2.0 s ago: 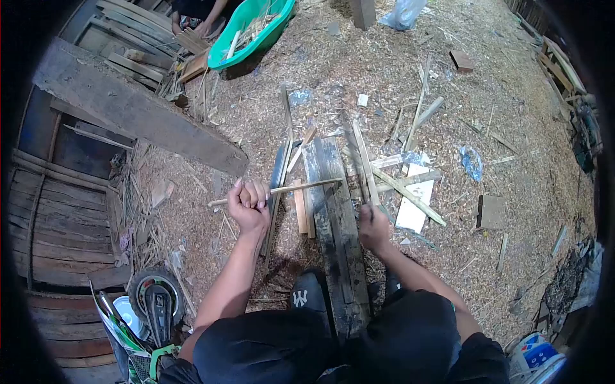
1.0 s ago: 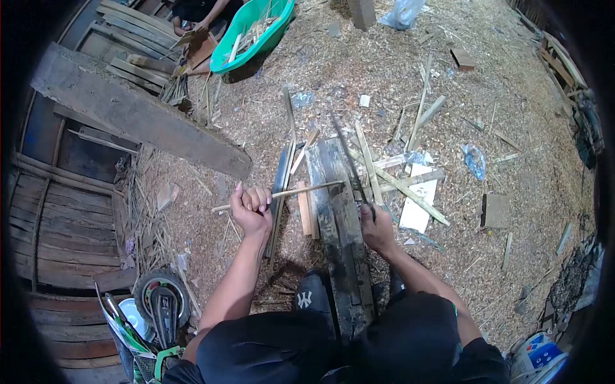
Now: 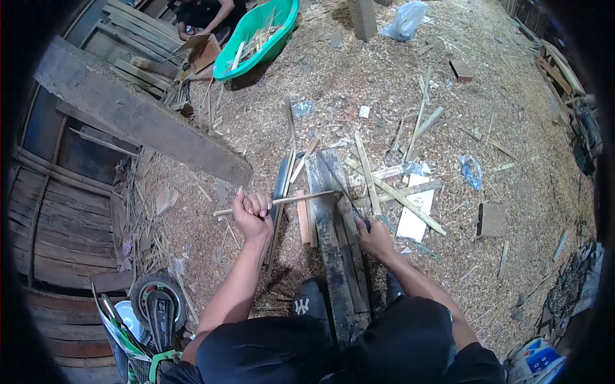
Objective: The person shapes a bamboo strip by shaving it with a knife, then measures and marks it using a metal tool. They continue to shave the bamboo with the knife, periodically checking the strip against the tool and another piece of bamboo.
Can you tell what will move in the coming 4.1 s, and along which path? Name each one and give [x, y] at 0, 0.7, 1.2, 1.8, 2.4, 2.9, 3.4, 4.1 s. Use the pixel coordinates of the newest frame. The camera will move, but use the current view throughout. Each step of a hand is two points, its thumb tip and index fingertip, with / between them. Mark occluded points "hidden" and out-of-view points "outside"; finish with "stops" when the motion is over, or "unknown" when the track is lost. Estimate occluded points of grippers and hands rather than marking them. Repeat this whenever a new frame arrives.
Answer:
pointed bamboo strip: [276, 202] [279, 199] [280, 185] [280, 188] [283, 190] [281, 193] stops
dark machete knife: [344, 194] [349, 195] [365, 188] [351, 192] [351, 160] [351, 176] [345, 190] [358, 165]
left hand: [237, 191]/[246, 213] [237, 187]/[247, 210] [232, 179]/[245, 157] [241, 166]/[254, 186] [248, 175]/[258, 202] [252, 184]/[256, 209] stops
right hand: [359, 219]/[365, 225] [361, 220]/[369, 229] [375, 217]/[376, 237] [364, 221]/[364, 232] [360, 204]/[359, 216] [359, 212]/[357, 219] [355, 215]/[361, 223] [361, 209]/[360, 214]

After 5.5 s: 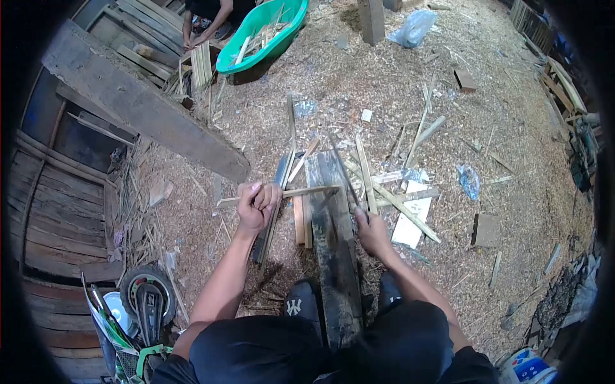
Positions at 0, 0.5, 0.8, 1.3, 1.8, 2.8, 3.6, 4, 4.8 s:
pointed bamboo strip: [280, 195] [276, 183] [274, 168] [266, 186] [261, 195] stops
dark machete knife: [347, 180] [351, 196] [353, 204] [348, 196] [337, 197] [346, 179] [341, 180] [343, 178] [354, 190]
left hand: [254, 185]/[254, 207] [247, 160]/[250, 188] [264, 138]/[261, 166] [275, 162]/[268, 190] [261, 175]/[254, 201] stops
right hand: [356, 211]/[359, 227] [359, 226]/[361, 242] [357, 228]/[360, 245] [355, 223]/[359, 240] [353, 218]/[354, 236] [360, 211]/[357, 229] [354, 214]/[355, 231] [352, 215]/[354, 225] [354, 220]/[356, 231]

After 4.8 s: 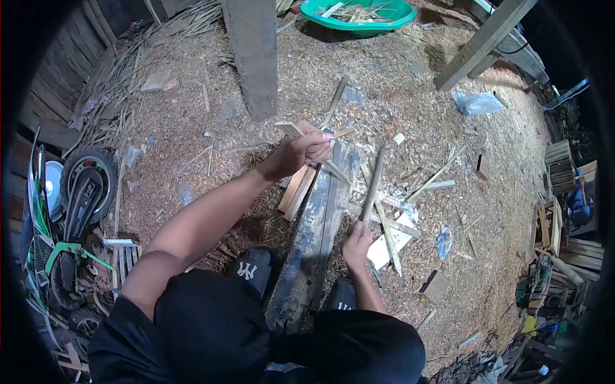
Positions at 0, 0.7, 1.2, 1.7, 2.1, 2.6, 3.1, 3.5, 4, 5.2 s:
pointed bamboo strip: [315, 154] [313, 150] [314, 152] [314, 151] [315, 154] [317, 152] [304, 135] [316, 138] [315, 139] [361, 121]
dark machete knife: [370, 196] [378, 175] [385, 181] [379, 183] [382, 179] [353, 194] [380, 212] [383, 233] stops
left hand: [327, 137]/[302, 151] [320, 125]/[299, 145] [319, 128]/[299, 146] [318, 128]/[296, 146] [322, 133]/[300, 148] [325, 135]/[303, 150] [283, 95]/[272, 119] [268, 88]/[258, 117] [244, 90]/[236, 121] [282, 84]/[291, 74]
right hand: [355, 221]/[347, 230] [367, 213]/[357, 226] [372, 214]/[362, 226] [366, 215]/[355, 229] [369, 214]/[353, 229] [352, 216]/[345, 234] [378, 243]/[384, 247] [414, 230]/[418, 216] [407, 196]/[412, 178] [463, 178]/[446, 179]

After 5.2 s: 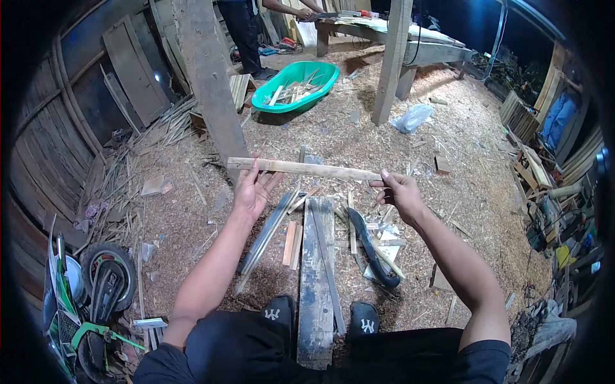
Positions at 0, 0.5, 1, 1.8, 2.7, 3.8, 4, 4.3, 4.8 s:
pointed bamboo strip: [306, 169] [304, 168] [300, 167] [306, 162] [294, 171] [298, 185] [299, 188] [294, 204] [285, 215]
dark machete knife: [370, 250] [370, 250] [370, 250] [370, 250] [370, 250] [366, 241] [367, 239] [358, 227] [332, 222]
left hand: [256, 164]/[259, 157] [253, 162]/[256, 155] [250, 161]/[255, 155] [251, 160]/[254, 150] [238, 148]/[249, 158] [290, 165]/[292, 172] [290, 171]/[294, 180] [279, 189]/[284, 205] [258, 203]/[267, 218]
right hand: [384, 172]/[377, 180] [384, 173]/[377, 175] [381, 176]/[373, 177] [390, 168]/[381, 162] [376, 188]/[370, 184] [372, 270]/[384, 263] [369, 262]/[376, 265] [363, 243]/[363, 257] [339, 238]/[342, 247]

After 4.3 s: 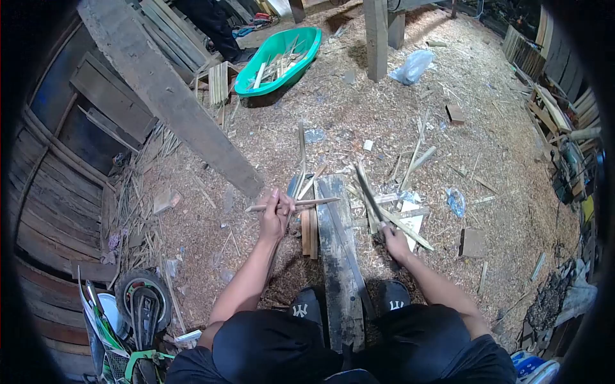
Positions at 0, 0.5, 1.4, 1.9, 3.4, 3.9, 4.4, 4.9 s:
pointed bamboo strip: [294, 204] [289, 214] [288, 209] [288, 207] hidden [287, 206] [279, 203] [286, 179]
dark machete knife: [374, 205] [344, 205] [345, 178] [343, 179] [347, 181] [344, 208] [358, 209] [391, 221]
left hand: [274, 190]/[283, 207] [257, 208]/[270, 222] [253, 199]/[265, 216] [254, 198]/[265, 216] unknown
right hand: [381, 225]/[384, 238] [353, 224]/[360, 230] [355, 204]/[358, 214] [352, 209]/[352, 213] [352, 207]/[355, 219] [352, 221]/[359, 228] [360, 225]/[367, 236] [391, 211]/[393, 206]

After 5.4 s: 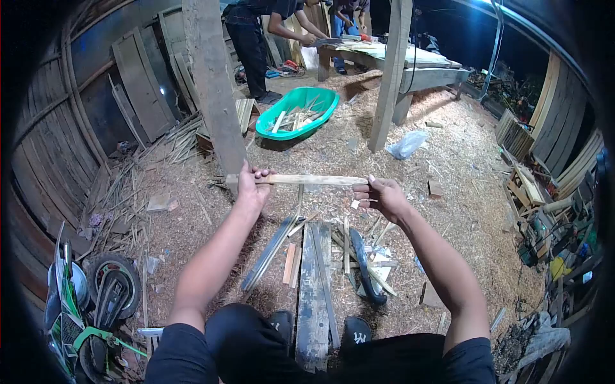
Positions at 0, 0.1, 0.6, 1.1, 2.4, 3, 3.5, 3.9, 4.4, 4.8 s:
pointed bamboo strip: [298, 179] [297, 173] [298, 163] [283, 164] [299, 201] [294, 229] [291, 239] [288, 237] [296, 239] [296, 241]
dark machete knife: [364, 268] [364, 268] [364, 268] [364, 268] [364, 268] [362, 262] [324, 246] [322, 243] [330, 247] [332, 238]
left hand: [241, 163]/[252, 170] [236, 154]/[251, 161] [238, 137]/[255, 144] [221, 129]/[232, 148] [289, 173]/[289, 191] [271, 209]/[278, 225] [266, 227]/[271, 247] [266, 227]/[270, 243] [277, 231]/[277, 246] [275, 233]/[276, 248]
right hand: [371, 178]/[360, 185] [374, 176]/[362, 184] [374, 181]/[364, 185] [357, 186]/[347, 182] [346, 234]/[345, 242] [361, 281]/[369, 280] [332, 261]/[333, 271] [331, 256]/[332, 266] [336, 261]/[338, 274] [336, 258]/[337, 267]

